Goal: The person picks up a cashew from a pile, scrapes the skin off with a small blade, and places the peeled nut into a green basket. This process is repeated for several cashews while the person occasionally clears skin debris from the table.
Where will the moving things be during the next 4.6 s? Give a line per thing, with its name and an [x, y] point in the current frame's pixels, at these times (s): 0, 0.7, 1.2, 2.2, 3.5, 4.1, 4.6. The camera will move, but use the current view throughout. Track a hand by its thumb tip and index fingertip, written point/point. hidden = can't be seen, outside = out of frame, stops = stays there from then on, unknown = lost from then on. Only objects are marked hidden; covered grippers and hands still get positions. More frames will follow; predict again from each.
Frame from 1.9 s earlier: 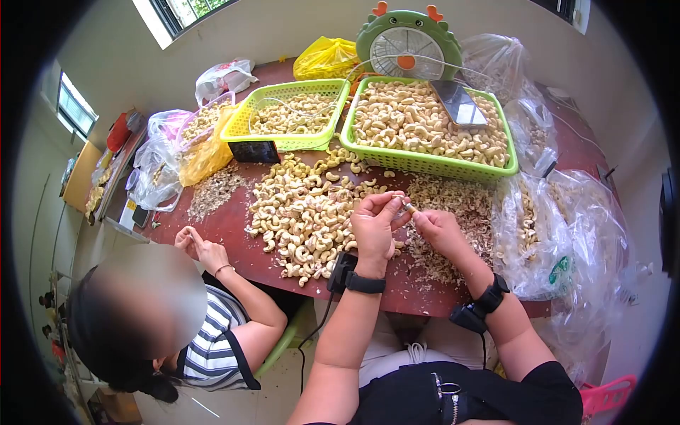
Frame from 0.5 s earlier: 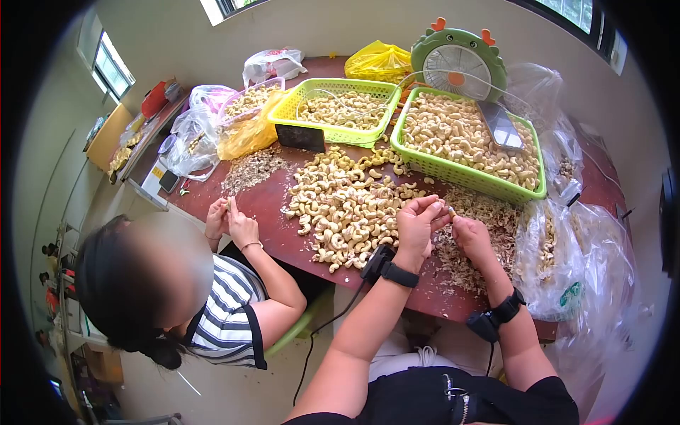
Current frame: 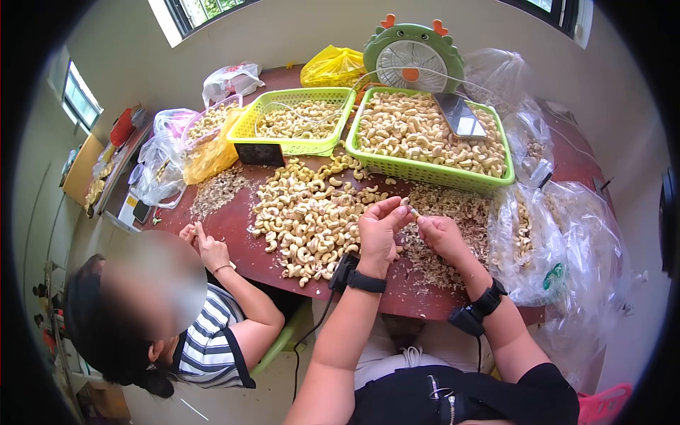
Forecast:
small peeling knife: [414, 214] [417, 215] [416, 213] hidden [430, 207] [426, 207] [421, 213]
left hand: [402, 207]/[399, 198] [407, 211]/[401, 208] [404, 207]/[404, 201] [567, 184]/[575, 169] [391, 223]/[390, 210] [408, 206]/[402, 190] [408, 206]/[400, 194]
right hand: [419, 218]/[425, 239] [420, 221]/[424, 234] [420, 221]/[423, 234] [437, 215]/[434, 219] [435, 211]/[441, 229] [432, 213]/[434, 232] [425, 219]/[430, 237]

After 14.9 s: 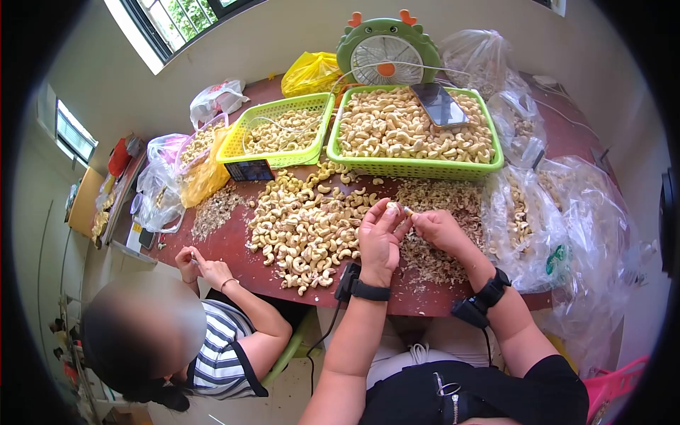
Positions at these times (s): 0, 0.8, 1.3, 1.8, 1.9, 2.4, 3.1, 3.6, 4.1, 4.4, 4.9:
cashew nut: [392, 206] [394, 207] [392, 209] [395, 218] [435, 247] hidden hidden hidden hidden hidden hidden
left hand: [392, 211]/[388, 201] [392, 211]/[388, 200] [385, 211]/[387, 198] [388, 219]/[383, 206] [430, 247]/[428, 234] [343, 215]/[340, 210] [384, 226]/[386, 219] [391, 211]/[388, 202] stops

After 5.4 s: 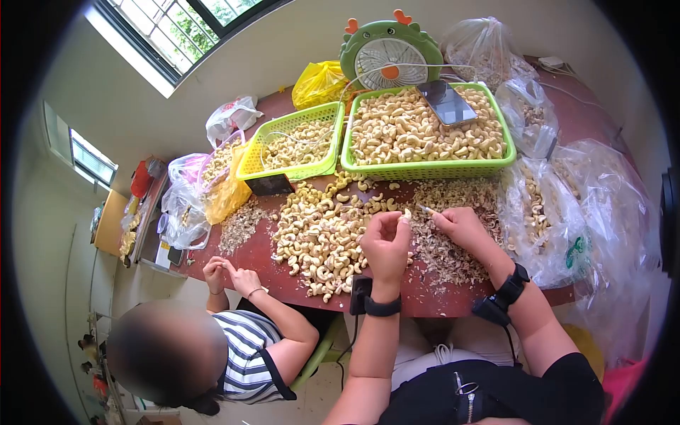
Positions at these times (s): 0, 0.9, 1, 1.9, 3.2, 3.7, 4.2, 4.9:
cashew nut: hidden hidden [416, 224] [247, 138] hidden hidden hidden hidden
left hand: [404, 219]/[401, 216] [417, 241]/[415, 237] [411, 224]/[412, 219] [269, 154]/[250, 152] [408, 219]/[403, 209] [406, 215]/[403, 205] [406, 216]/[403, 205] [408, 217]/[408, 202]

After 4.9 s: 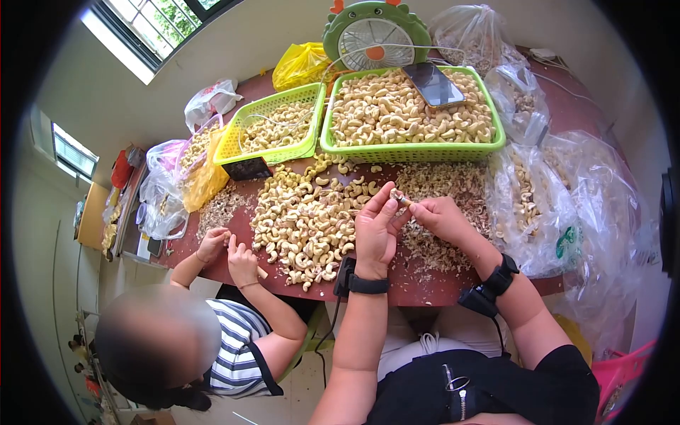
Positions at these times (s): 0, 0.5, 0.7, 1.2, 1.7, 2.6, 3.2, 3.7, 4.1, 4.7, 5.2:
left hand: [392, 201]/[391, 185] [389, 203]/[390, 187] [391, 204]/[390, 190] [388, 203]/[388, 187] [392, 203]/[391, 192] [387, 202]/[385, 197] [384, 201]/[384, 199] [387, 202]/[385, 201] [398, 206]/[388, 207] [387, 203]/[383, 197] [388, 203]/[387, 195]

